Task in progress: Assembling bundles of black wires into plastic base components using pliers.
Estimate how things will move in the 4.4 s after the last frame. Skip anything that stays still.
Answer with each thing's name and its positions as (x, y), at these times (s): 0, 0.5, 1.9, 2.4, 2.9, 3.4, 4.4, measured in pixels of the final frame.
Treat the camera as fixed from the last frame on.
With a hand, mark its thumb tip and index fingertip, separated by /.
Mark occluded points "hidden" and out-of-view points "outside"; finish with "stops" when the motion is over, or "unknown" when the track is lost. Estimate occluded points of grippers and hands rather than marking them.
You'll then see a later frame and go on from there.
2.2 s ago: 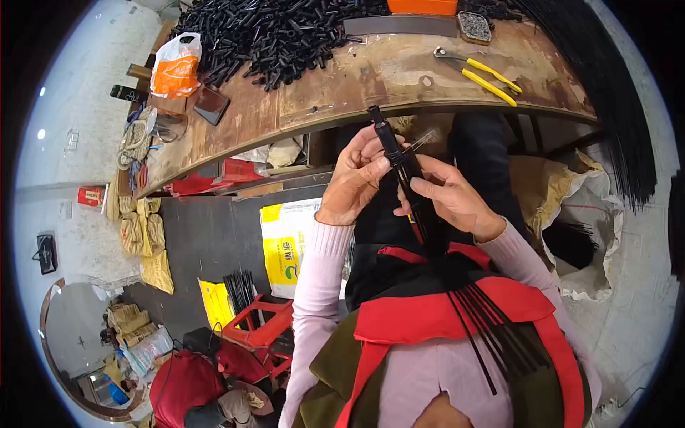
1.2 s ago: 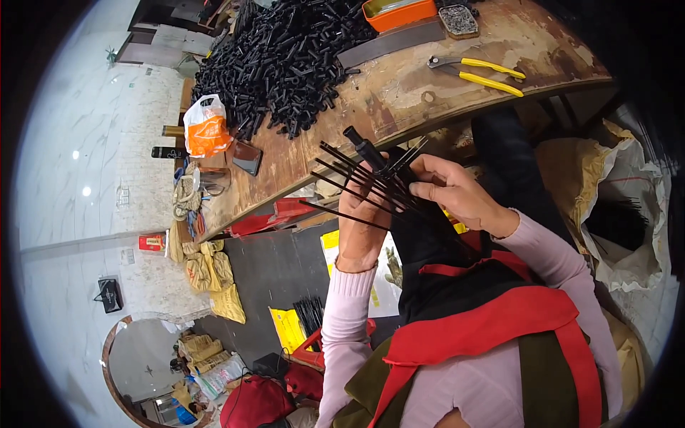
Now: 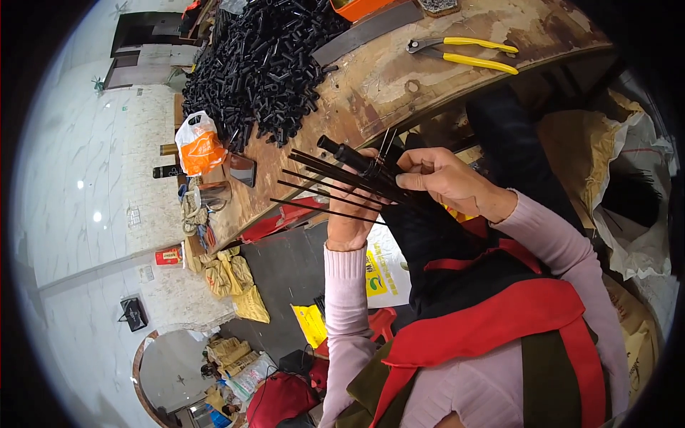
bundle of black wire ribs with plastic sleeve: (383, 187) (389, 173) (377, 185) (380, 189) (384, 179) (421, 187) (415, 174)
left hand: (357, 170)/(366, 152) (363, 159)/(375, 143) (399, 177)/(391, 163) (402, 177)/(397, 164) (399, 172)/(405, 163) (427, 183)/(423, 164) (443, 189)/(447, 169)
right hand: (398, 183)/(392, 178) (400, 170)/(395, 160) (411, 180)/(406, 171) (414, 180)/(409, 171) (412, 177)/(395, 172) (435, 202)/(415, 187) (472, 57)/(478, 34)

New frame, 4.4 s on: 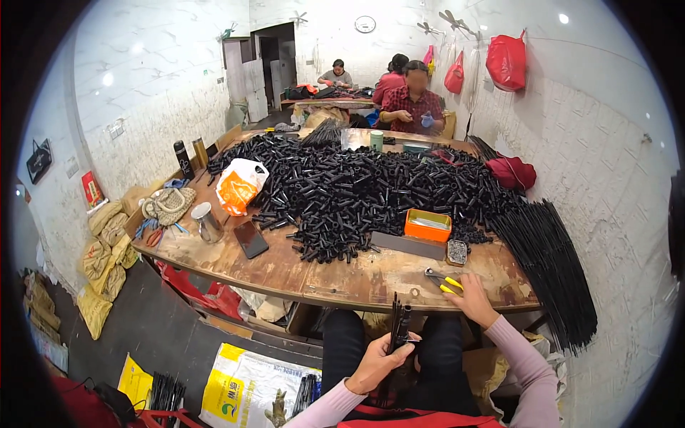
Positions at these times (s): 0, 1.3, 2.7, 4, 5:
bundle of black wire ribs with plastic sleeve: (398, 334) (385, 339) (393, 347) stops
yellow-handled pliers: (445, 281) (435, 350) (440, 364) (448, 346) (444, 343)
left hand: (413, 347)/(416, 340) (399, 347)/(409, 334) (404, 355)/(416, 342) (412, 344)/(410, 345) (410, 343)/(407, 343)
right hand: (450, 294)/(461, 283) (429, 371)/(425, 351) (443, 374)/(441, 355) (441, 358)/(451, 367) (448, 345)/(437, 317)

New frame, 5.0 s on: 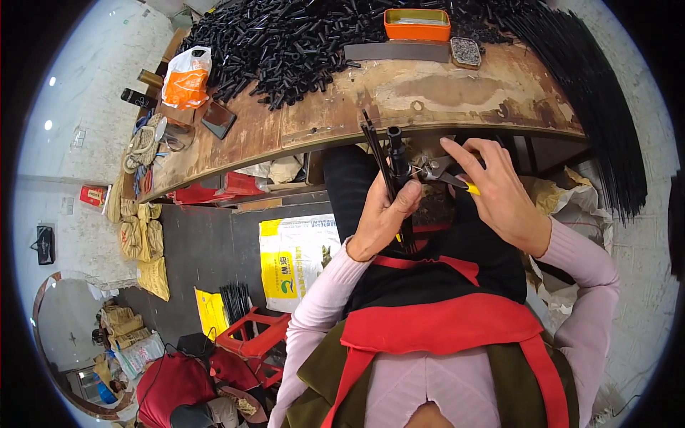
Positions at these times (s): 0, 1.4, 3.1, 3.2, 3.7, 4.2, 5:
bundle of black wire ribs with plastic sleeve: (394, 182) (404, 194) (398, 190) (398, 203) (394, 165) (397, 160) (380, 181)
yellow-handled pliers: (462, 183) (482, 215) (462, 213) (472, 227) (478, 60) (470, 32) (474, 98)
left hand: (415, 182)/(414, 182) (442, 210)/(440, 172) (431, 201)/(424, 187) (426, 225)/(426, 204) (416, 165)/(421, 156) (421, 163)/(426, 159) (405, 181)/(410, 174)
right hand: (473, 180)/(449, 142) (496, 235)/(492, 208) (464, 218)/(467, 231) (466, 236)/(480, 253) (487, 72)/(484, 61) (470, 46)/(476, 47) (445, 136)/(437, 123)

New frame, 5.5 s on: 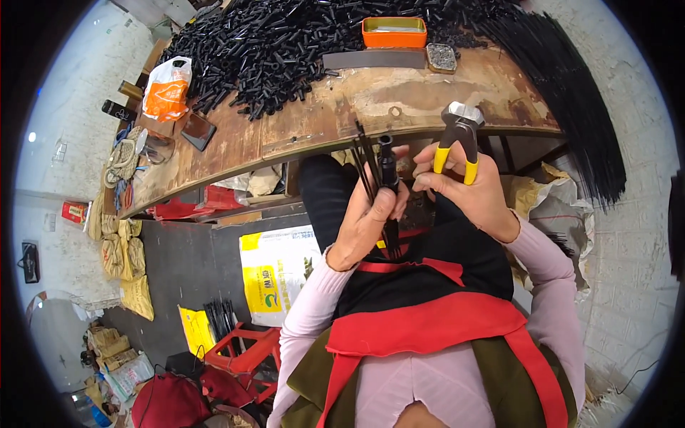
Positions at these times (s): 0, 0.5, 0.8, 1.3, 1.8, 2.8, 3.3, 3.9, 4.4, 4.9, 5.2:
bundle of black wire ribs with plastic sleeve: (381, 187) (387, 190) (385, 189) (379, 190) (380, 185) (384, 180) (355, 163) (344, 184) (411, 211) (414, 197) (408, 191)
yellow-handled pliers: (458, 144) (454, 163) (450, 161) (432, 137) (451, 204) (459, 190) (409, 154) (446, 100) stops
left hand: (388, 187)/(406, 159) (385, 185)/(412, 161) (383, 181)/(414, 163) (375, 180)/(406, 154) (381, 176)/(410, 182) (379, 172)/(414, 174) (346, 144)/(377, 144) (216, 190)/(241, 166) (384, 202)/(395, 213) (413, 173)/(416, 159) (414, 176)/(406, 164)
right hand: (425, 177)/(422, 161) (424, 186)/(420, 171) (420, 183)/(422, 172) (412, 185)/(412, 159) (453, 220)/(449, 211) (462, 204)/(452, 196) (417, 164)/(411, 150) (437, 221)/(424, 189) (447, 201)/(457, 185) (425, 172)/(423, 162) (420, 182)/(421, 167)

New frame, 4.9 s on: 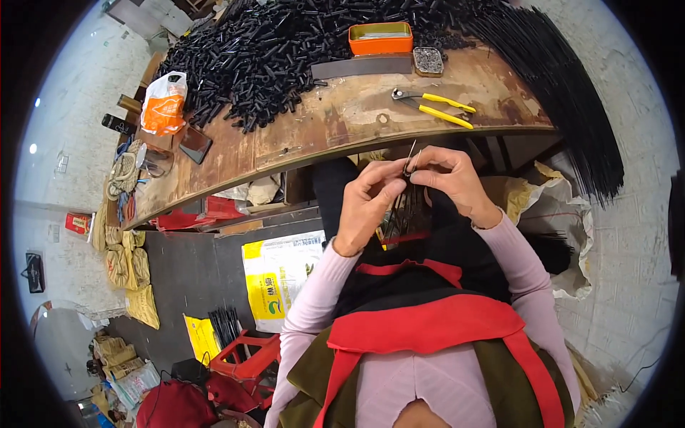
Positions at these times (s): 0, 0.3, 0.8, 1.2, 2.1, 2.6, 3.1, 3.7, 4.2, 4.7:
bundle of black wire ribs with plastic sleeve: (402, 203) (395, 198) (391, 204) (390, 204) (404, 202) (414, 179) (424, 201) (417, 206) (418, 211) (423, 215)
small black plastic notched cap: hidden hidden hidden hidden hidden hidden (449, 50) (437, 152) (448, 157) (448, 160)
left hand: (400, 180)/(403, 166) (401, 183)/(392, 171) (396, 183)/(383, 175) (393, 176)/(377, 174) (398, 186)/(399, 177) (413, 168)/(398, 172) (435, 185)/(420, 187) (433, 185)/(439, 165) (435, 181)/(438, 165) (442, 182)/(443, 175)
right hand: (412, 178)/(410, 169) (407, 188)/(407, 173) (401, 182)/(401, 165) (403, 175)/(399, 165) (419, 174)/(409, 168) (446, 51)/(447, 41) (451, 56)/(447, 48) (442, 152)/(430, 147) (454, 150)/(447, 148) (459, 160)/(452, 151)

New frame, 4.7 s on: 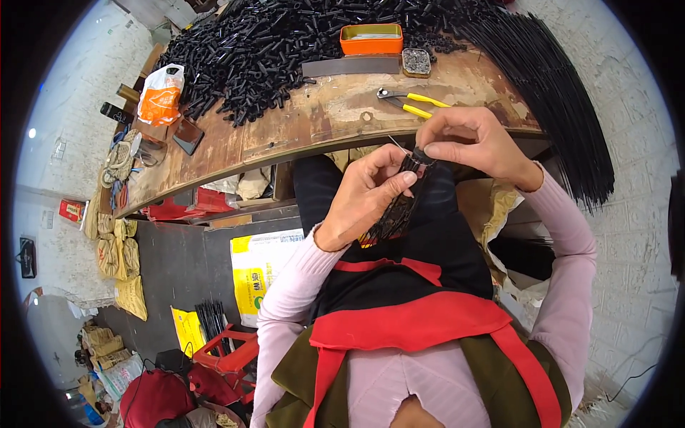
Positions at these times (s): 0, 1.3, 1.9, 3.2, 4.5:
bundle of black wire ribs with plastic sleeve: (396, 209) (425, 192) (390, 173) (329, 184) (337, 191)
small black plastic notched cap: (422, 155) (450, 158) (385, 129) (306, 123) (325, 159)
left hand: (416, 176)/(418, 170) (441, 174)/(440, 165) (401, 149)/(383, 121) (315, 138)/(307, 107) (343, 166)/(343, 162)
right hand: (433, 155)/(427, 146) (458, 174)/(463, 154) (416, 130)/(419, 91) (333, 173)/(331, 172) (418, 112)/(422, 92)

